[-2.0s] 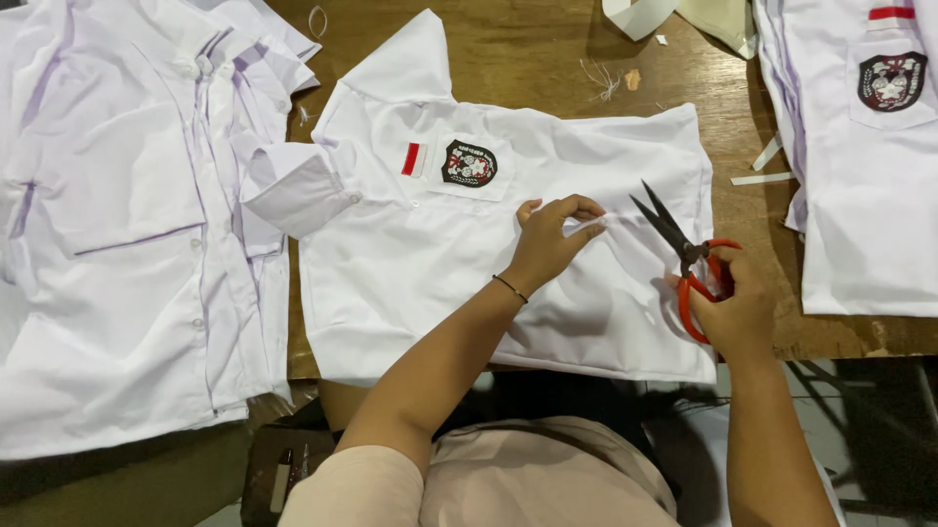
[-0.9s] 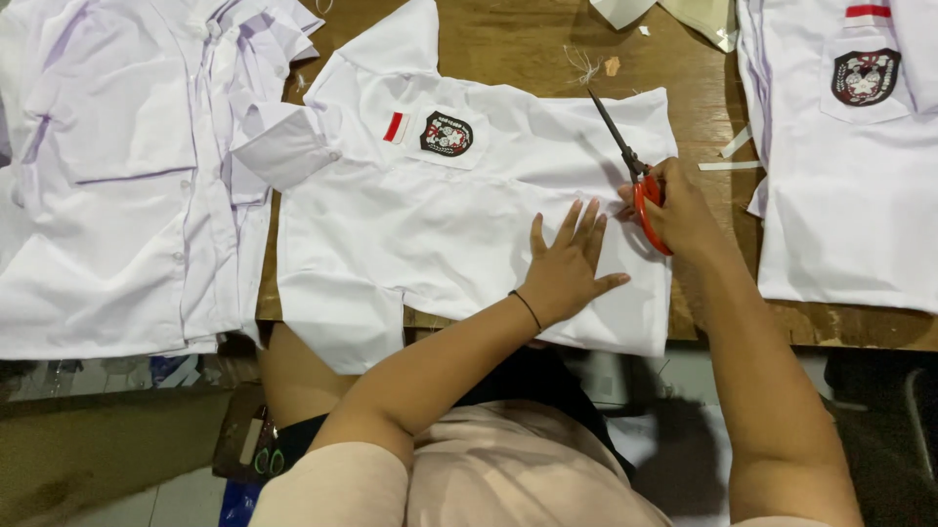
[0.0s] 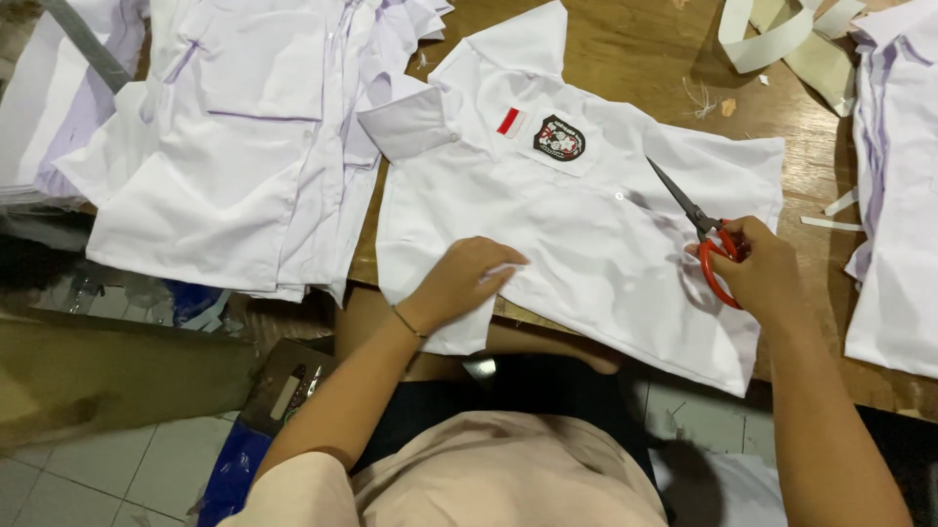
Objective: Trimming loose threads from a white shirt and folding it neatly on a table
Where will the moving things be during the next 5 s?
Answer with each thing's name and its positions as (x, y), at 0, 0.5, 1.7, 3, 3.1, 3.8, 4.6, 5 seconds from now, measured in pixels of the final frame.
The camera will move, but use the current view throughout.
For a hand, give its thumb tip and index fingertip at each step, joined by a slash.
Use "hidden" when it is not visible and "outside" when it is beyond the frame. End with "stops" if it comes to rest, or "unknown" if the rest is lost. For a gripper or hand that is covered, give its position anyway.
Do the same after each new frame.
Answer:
white short-sleeved shirt with black crest and red flag patch: (564, 215) (553, 200) (587, 187) (554, 188) (552, 192) (559, 195) (549, 221) (536, 235)
red-handled scissors: (705, 230) (673, 156) (651, 79) stops
left hand: (513, 271)/(527, 262) (426, 227)/(431, 219) (679, 131)/(671, 104) (416, 170)/(383, 138) (411, 167)/(372, 137) (527, 289)/(529, 284) (464, 281)/(464, 267) (416, 179)/(394, 147)
right hand: (694, 253)/(719, 240) (668, 177)/(686, 152) (660, 95)/(667, 67) (691, 220)/(700, 205) (685, 207)/(698, 185) (669, 204)/(674, 187) (648, 249)/(664, 265) (520, 140)/(521, 131)

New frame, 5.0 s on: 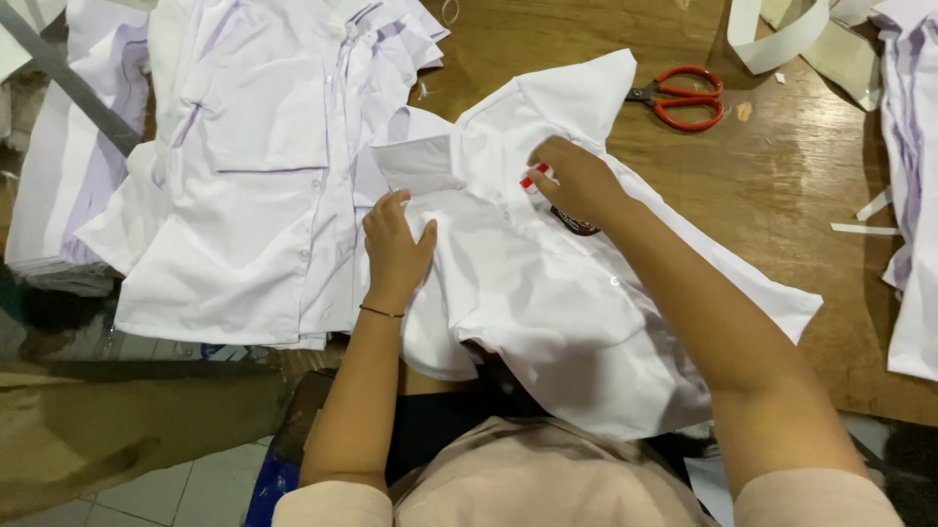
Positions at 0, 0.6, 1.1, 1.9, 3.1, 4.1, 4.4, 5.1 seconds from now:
white short-sleeved shirt with black crest and red flag patch: (557, 271) (545, 256) (571, 265) (662, 343) (605, 282) (600, 275) (598, 284) (596, 274)
left hand: (430, 224)/(406, 196) (408, 214)/(378, 179) (417, 174)/(418, 151) (532, 204)/(545, 193) (597, 188)/(581, 178) (599, 183)/(600, 158) (598, 178)/(595, 153) (589, 177)/(586, 154)
right hand: (532, 177)/(532, 166) (477, 135)/(468, 116) (560, 144)/(574, 130) (810, 296)/(823, 292) (590, 171)/(620, 169) (599, 178)/(599, 177) (615, 186)/(611, 187) (595, 169)/(597, 172)

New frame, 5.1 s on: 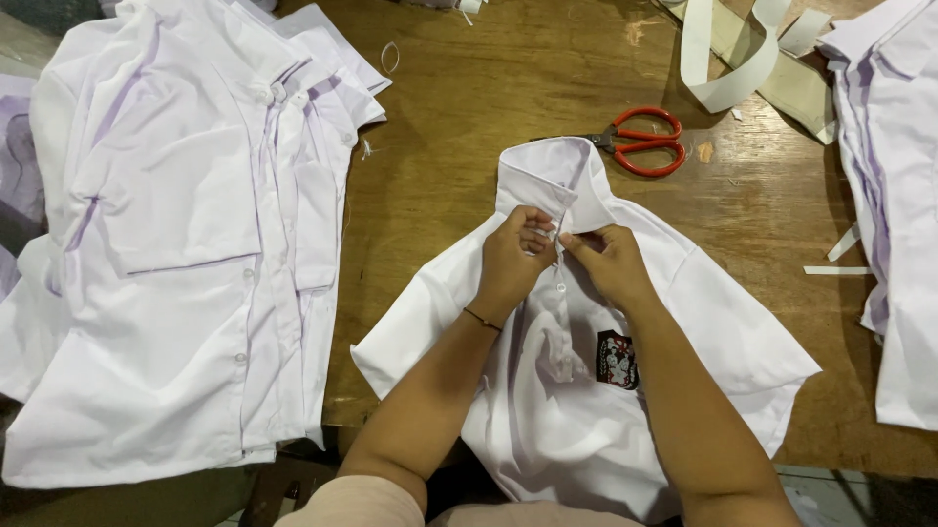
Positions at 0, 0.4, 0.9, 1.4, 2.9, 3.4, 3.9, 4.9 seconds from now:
white short-sleeved shirt with black crest and red flag patch: (572, 351) (570, 353) (571, 354) (571, 355) (573, 350) (567, 349) (574, 360) (580, 409)
left hand: (554, 246)/(548, 220) (556, 244)/(543, 222) (559, 242)/(545, 234) (560, 243)/(546, 238) (546, 232)/(546, 201) (540, 245)/(587, 219) (540, 257)/(554, 237) (554, 318)/(557, 296)
right hand: (560, 234)/(562, 235) (568, 232)/(572, 238) (567, 232)/(568, 236) (566, 233)/(571, 238) (561, 231)/(571, 222) (560, 245)/(562, 242) (557, 261)/(558, 262) (572, 304)/(568, 309)

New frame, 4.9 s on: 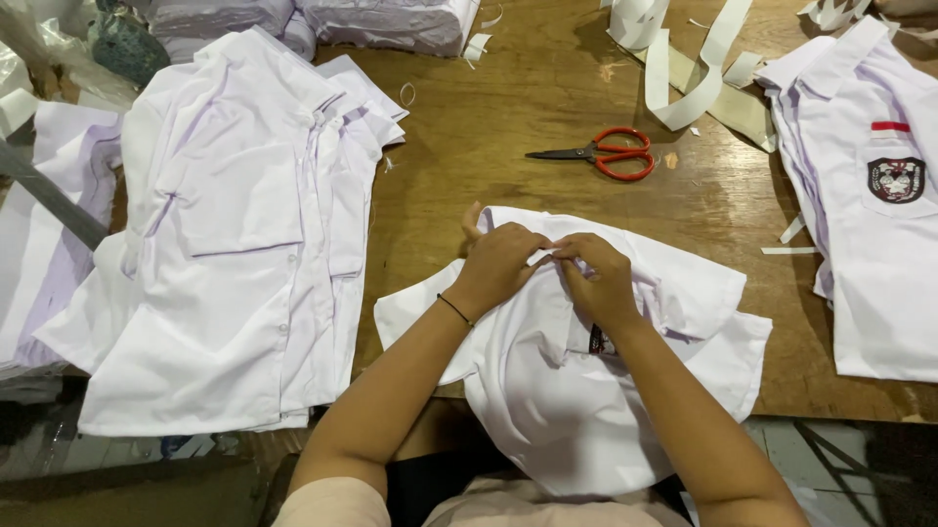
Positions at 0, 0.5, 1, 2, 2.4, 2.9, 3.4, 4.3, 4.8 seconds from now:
white short-sleeved shirt with black crest and red flag patch: (572, 340) (566, 351) (562, 356) (562, 365) (565, 349) (565, 336) (561, 337) (573, 340) (568, 330)
left hand: (546, 266)/(548, 247) (528, 270)/(533, 262) (527, 273)/(535, 262) (531, 297)/(538, 287) (531, 287)/(546, 270) (538, 281)/(552, 273) (539, 279)/(548, 280) (499, 277)/(484, 257) (428, 218)/(428, 214)
right hand: (560, 256)/(557, 258) (549, 266)/(548, 257) (551, 265)/(548, 262) (554, 283)/(550, 276) (552, 275)/(550, 270) (560, 271)/(562, 263) (557, 279)/(559, 269) (580, 308)/(593, 284) (609, 272)/(605, 271)

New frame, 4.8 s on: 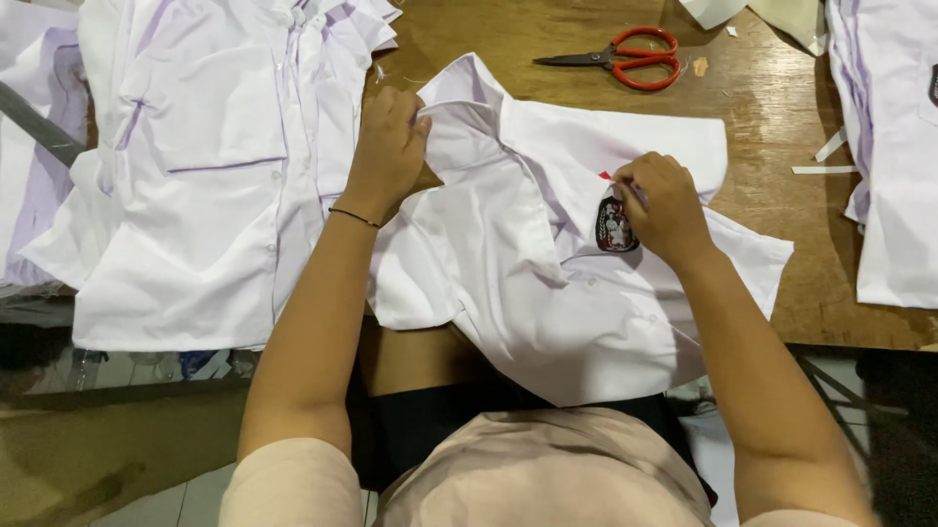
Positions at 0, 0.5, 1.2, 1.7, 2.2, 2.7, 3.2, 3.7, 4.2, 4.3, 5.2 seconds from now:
white short-sleeved shirt with black crest and red flag patch: (575, 249) (560, 249) (557, 250) (555, 251) (549, 251) stops
left hand: (422, 121)/(422, 117) (525, 206)/(502, 186) (513, 221)/(513, 210) (499, 214)/(514, 207) (497, 212)/(509, 204) (513, 220)/(511, 213) (498, 210)/(500, 217) (516, 221)/(511, 216) (506, 213)/(504, 213) (505, 220)/(496, 210) (510, 221)/(511, 206)
right hand: (624, 186)/(618, 185) (529, 218)/(531, 193) (562, 220)/(560, 206) (550, 201)/(552, 199) (526, 216)/(529, 216) (526, 223)/(525, 224) (526, 222)/(528, 225) (532, 221)/(532, 226) (528, 222)/(527, 225) (526, 223)/(526, 226) (521, 216)/(529, 214)

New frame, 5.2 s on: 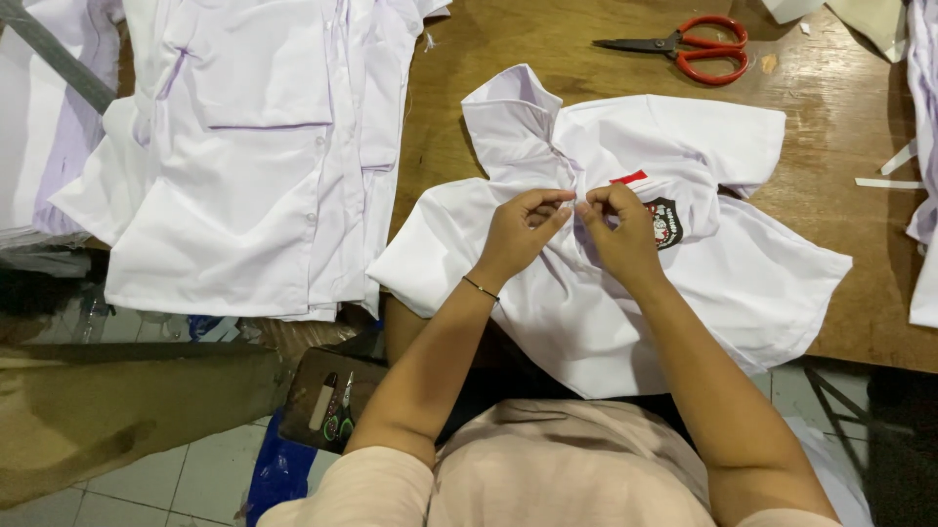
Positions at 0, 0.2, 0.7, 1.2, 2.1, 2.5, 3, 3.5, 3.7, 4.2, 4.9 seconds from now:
left hand: (568, 211)/(570, 195) (570, 210)/(568, 193) (569, 211)/(565, 197) (566, 208)/(565, 202) (579, 217)/(574, 211) (580, 217)/(577, 225) (571, 213)/(579, 217) (578, 209)/(588, 215) (582, 210)/(589, 211) (589, 204)/(583, 205) (586, 201)/(588, 196)
right hand: (577, 207)/(585, 205) (578, 204)/(586, 204) (574, 210)/(581, 205) (565, 218)/(573, 214) (594, 222)/(585, 222) (590, 218)/(591, 214) (592, 215)/(595, 209) (594, 224)/(600, 218) (594, 223)/(598, 217) (597, 210)/(595, 204) (594, 215)/(593, 208)

